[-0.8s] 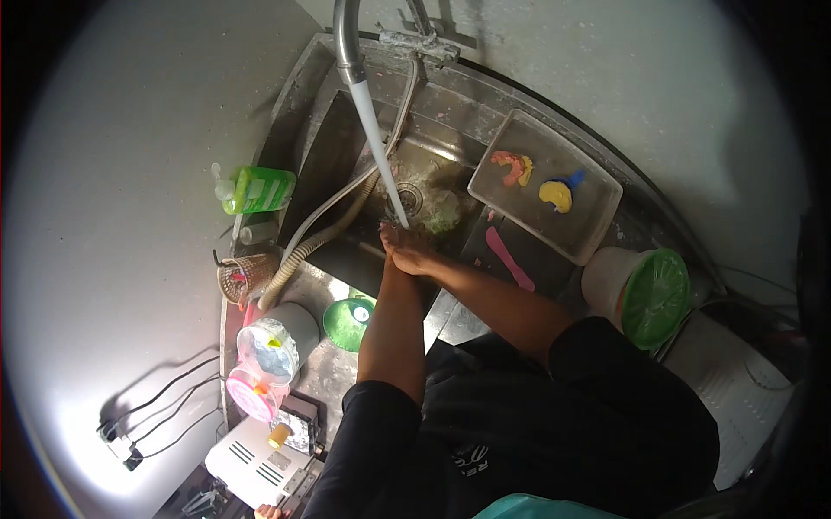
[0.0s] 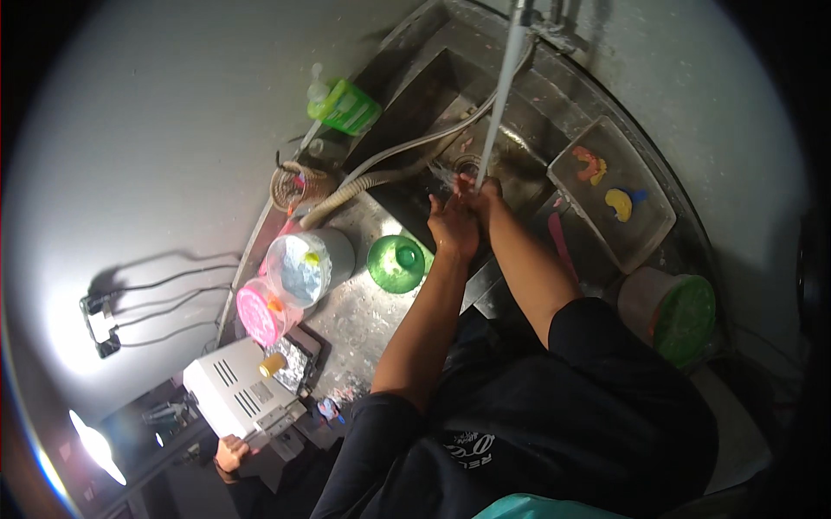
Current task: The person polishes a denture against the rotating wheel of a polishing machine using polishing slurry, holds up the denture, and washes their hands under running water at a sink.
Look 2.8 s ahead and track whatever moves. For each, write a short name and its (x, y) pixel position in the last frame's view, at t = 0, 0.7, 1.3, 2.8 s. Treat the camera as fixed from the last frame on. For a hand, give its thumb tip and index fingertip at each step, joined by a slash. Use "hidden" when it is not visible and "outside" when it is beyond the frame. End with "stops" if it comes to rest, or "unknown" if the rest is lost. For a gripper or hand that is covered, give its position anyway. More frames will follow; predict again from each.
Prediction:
metal faucet handle: (575, 52) (575, 52) (586, 30) hidden
left hand: (430, 194)/(465, 186) (486, 195)/(482, 198) (468, 204)/(479, 197) (423, 510)/(436, 507)
right hand: (475, 173)/(459, 176) (485, 182)/(483, 180) (585, 34)/(578, 33) (400, 482)/(406, 477)

